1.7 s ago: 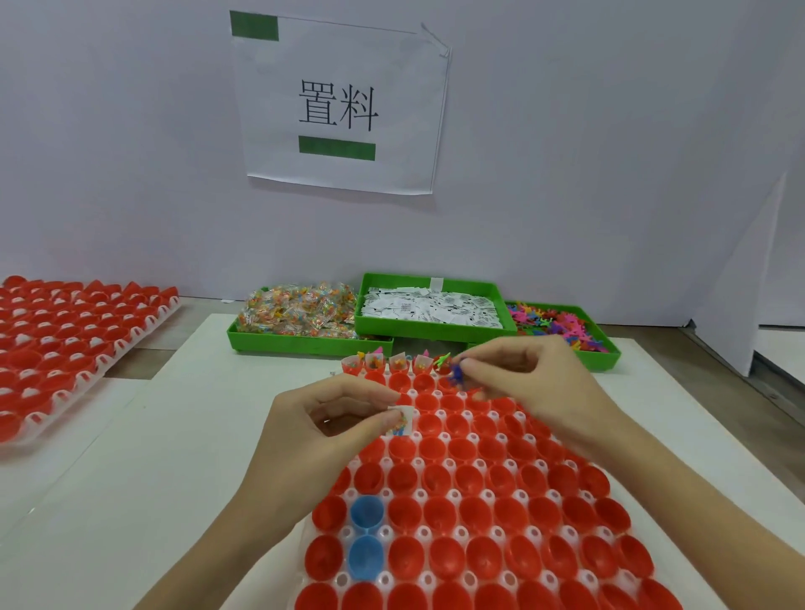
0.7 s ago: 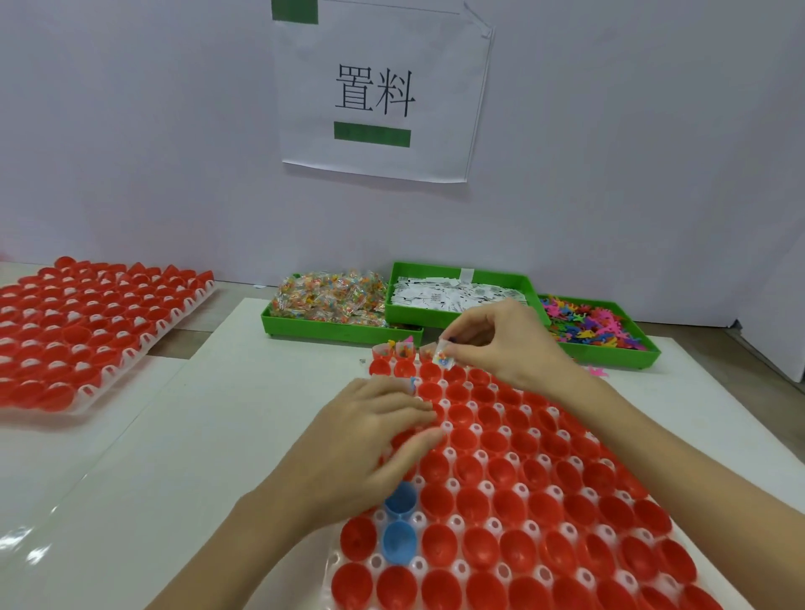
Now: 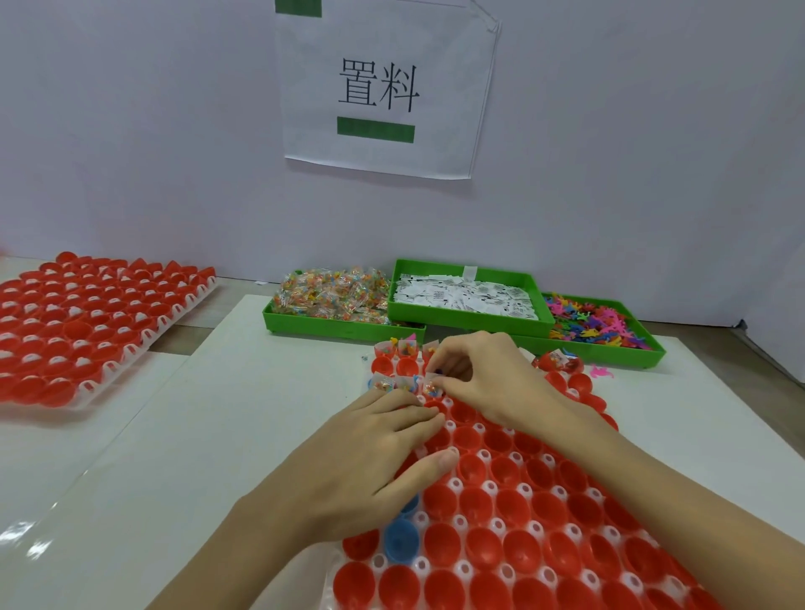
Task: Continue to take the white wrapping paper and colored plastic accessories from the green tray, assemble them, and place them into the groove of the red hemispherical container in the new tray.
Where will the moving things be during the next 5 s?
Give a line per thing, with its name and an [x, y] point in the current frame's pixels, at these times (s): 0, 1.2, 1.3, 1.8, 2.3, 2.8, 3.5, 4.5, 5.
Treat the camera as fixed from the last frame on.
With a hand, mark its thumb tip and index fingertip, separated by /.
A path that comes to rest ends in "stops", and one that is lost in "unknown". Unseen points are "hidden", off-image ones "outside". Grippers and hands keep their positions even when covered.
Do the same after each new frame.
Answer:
left hand: [456, 451]/[455, 407] [458, 458]/[457, 405] [459, 459]/[458, 406] [457, 460]/[459, 404] [455, 457]/[455, 405] [426, 403]/[439, 396] [323, 305]/[341, 294] [390, 359]/[400, 358] [393, 361]/[401, 351]
right hand: [426, 379]/[427, 373] [427, 390]/[427, 378] [425, 392]/[427, 380] [435, 376]/[434, 375] [432, 381]/[433, 380] [546, 369]/[532, 388] [554, 376]/[548, 398] [551, 386]/[545, 410] [509, 338]/[494, 343]

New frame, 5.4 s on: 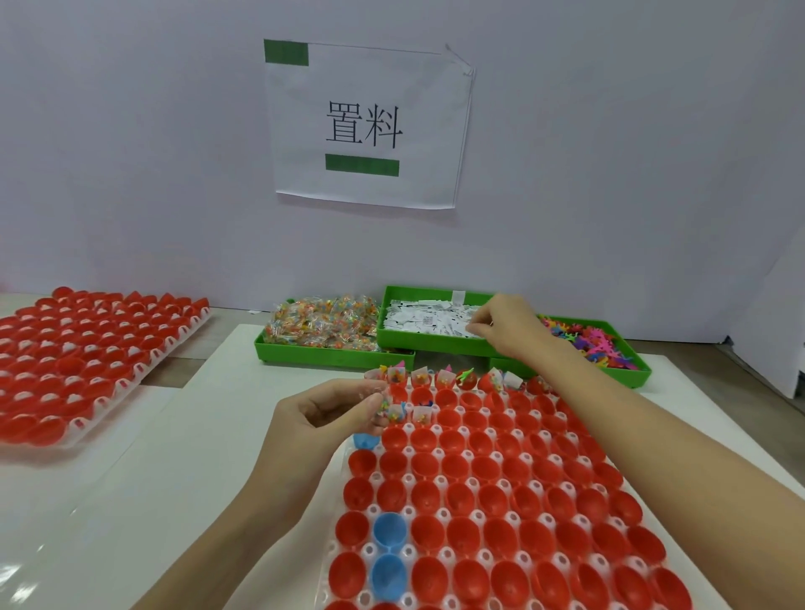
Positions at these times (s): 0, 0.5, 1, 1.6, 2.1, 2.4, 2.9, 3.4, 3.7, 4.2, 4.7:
clear packet of colorful bits: [384, 407] [378, 403] [431, 431] [434, 443] [428, 442] [419, 435] [398, 414] [425, 438] [430, 444] [450, 435] [447, 405]
folded white paper slip: hidden [475, 314] [449, 415] [428, 433] [421, 434] [412, 428] [394, 409] [421, 433] [427, 437] [452, 431] [448, 401]
left hand: [376, 396]/[383, 382] [372, 390]/[377, 375] [422, 437]/[419, 424] [431, 452]/[429, 411] [427, 449]/[431, 416] [417, 439]/[418, 415] [402, 421]/[401, 395] [425, 448]/[418, 403] [426, 452]/[423, 429] [435, 446]/[443, 423] [434, 470]/[461, 444]
right hand: [468, 326]/[472, 331] [475, 314]/[481, 315] [452, 421]/[450, 413] [519, 391]/[501, 389] [581, 347]/[556, 339] [573, 359]/[569, 350] [581, 324]/[585, 318] [426, 431]/[425, 418] [445, 435]/[427, 426] [455, 433]/[445, 432] [448, 398]/[445, 397]

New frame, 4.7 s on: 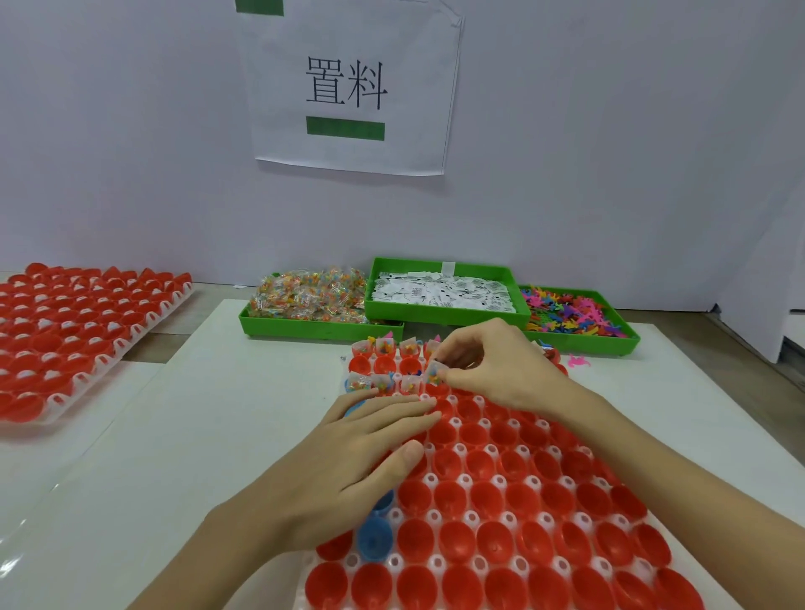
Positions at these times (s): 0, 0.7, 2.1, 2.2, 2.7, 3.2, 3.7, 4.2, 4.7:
clear packet of colorful bits: hidden hidden hidden hidden hidden hidden [349, 321] [372, 361] [376, 375]
left hand: [420, 435]/[449, 410] [428, 447]/[450, 415] [367, 381]/[395, 385] [336, 347]/[365, 356] [328, 315]/[348, 311] [341, 309]/[344, 310] [346, 325]/[343, 327] [366, 374]/[374, 351] [376, 388]/[374, 359]
right hand: [436, 366]/[433, 366] [426, 382]/[427, 374] [551, 350]/[531, 362] [554, 352]/[533, 365] [555, 350]/[536, 364] [569, 345]/[549, 357] [576, 342]/[555, 355] [576, 342]/[556, 347] [495, 291]/[508, 306]

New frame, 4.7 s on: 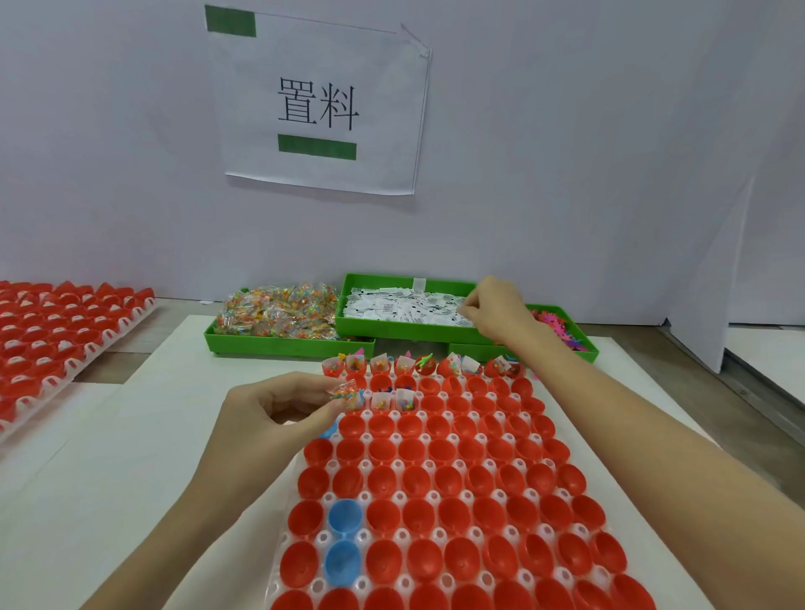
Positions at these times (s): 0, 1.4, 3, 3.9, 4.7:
clear packet of colorful bits: [345, 394] [393, 426] [416, 493] [378, 443] [374, 437]
folded white paper slip: hidden [442, 391] [419, 490] [378, 441] [374, 434]
left hand: [344, 406]/[343, 378] [389, 440]/[384, 426] [401, 499]/[405, 483] [378, 445]/[368, 439] [372, 440]/[360, 435]
right hand: [464, 307]/[477, 322] [430, 396]/[435, 397] [407, 514]/[398, 467] [512, 322]/[510, 330] [512, 338]/[505, 337]

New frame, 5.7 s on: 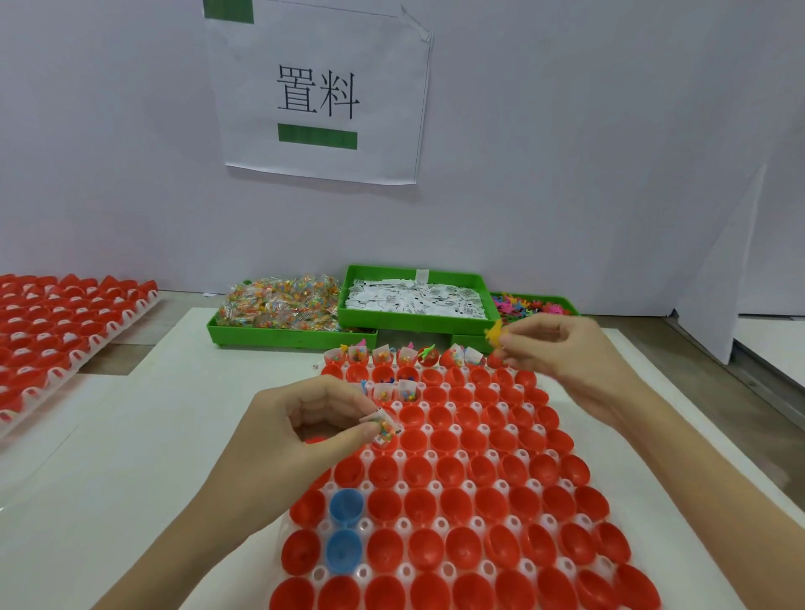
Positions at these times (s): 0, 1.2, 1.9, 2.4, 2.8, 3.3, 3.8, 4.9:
clear packet of colorful bits: [384, 429] [440, 447] [438, 378] [432, 391] stops
folded white paper slip: [381, 425] [439, 445] [438, 375] hidden hidden hidden hidden hidden
yellow plastic accessory: [494, 333] [451, 427] [448, 367] [433, 385] [437, 387] stops
left hand: [383, 434]/[381, 411] [428, 434]/[427, 419] [468, 436]/[456, 435] [465, 441]/[458, 429] [461, 436]/[458, 428] [464, 442]/[458, 424] [356, 337]/[365, 335] [295, 306]/[286, 300]
right hand: [499, 339]/[499, 335] [441, 446]/[441, 435] [442, 378]/[444, 371] [429, 394]/[431, 384] [428, 393]/[434, 392] [428, 370]/[437, 372] [522, 339]/[500, 368] [515, 345]/[500, 378]

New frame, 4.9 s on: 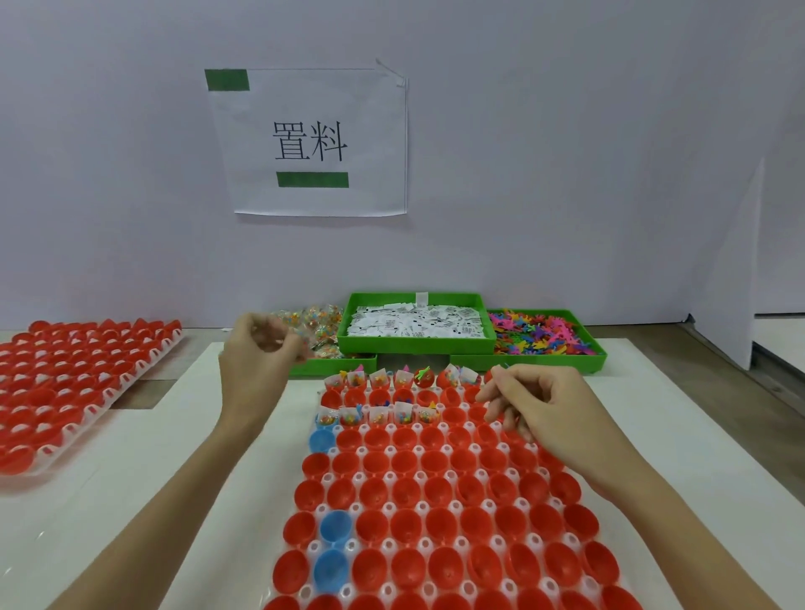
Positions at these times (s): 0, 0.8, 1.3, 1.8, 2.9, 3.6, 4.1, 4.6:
clear packet of colorful bits: [297, 337] [372, 420] [372, 414] [362, 403] [398, 460] [389, 444] stops
folded white paper slip: hidden hidden hidden [447, 315] [397, 453] [387, 440] stops
left hand: [292, 338]/[283, 333] [381, 424]/[381, 409] [371, 418]/[370, 404] [362, 412]/[362, 386] [400, 458]/[403, 440] [391, 450]/[388, 434] [389, 448]/[386, 434] [387, 444]/[384, 430]
right hand: [493, 365]/[479, 398] [476, 315]/[456, 318] [440, 334]/[449, 328] [449, 312]/[452, 314] [410, 452]/[407, 450] [545, 329]/[537, 322] [531, 335]/[545, 345] [531, 337]/[546, 342]

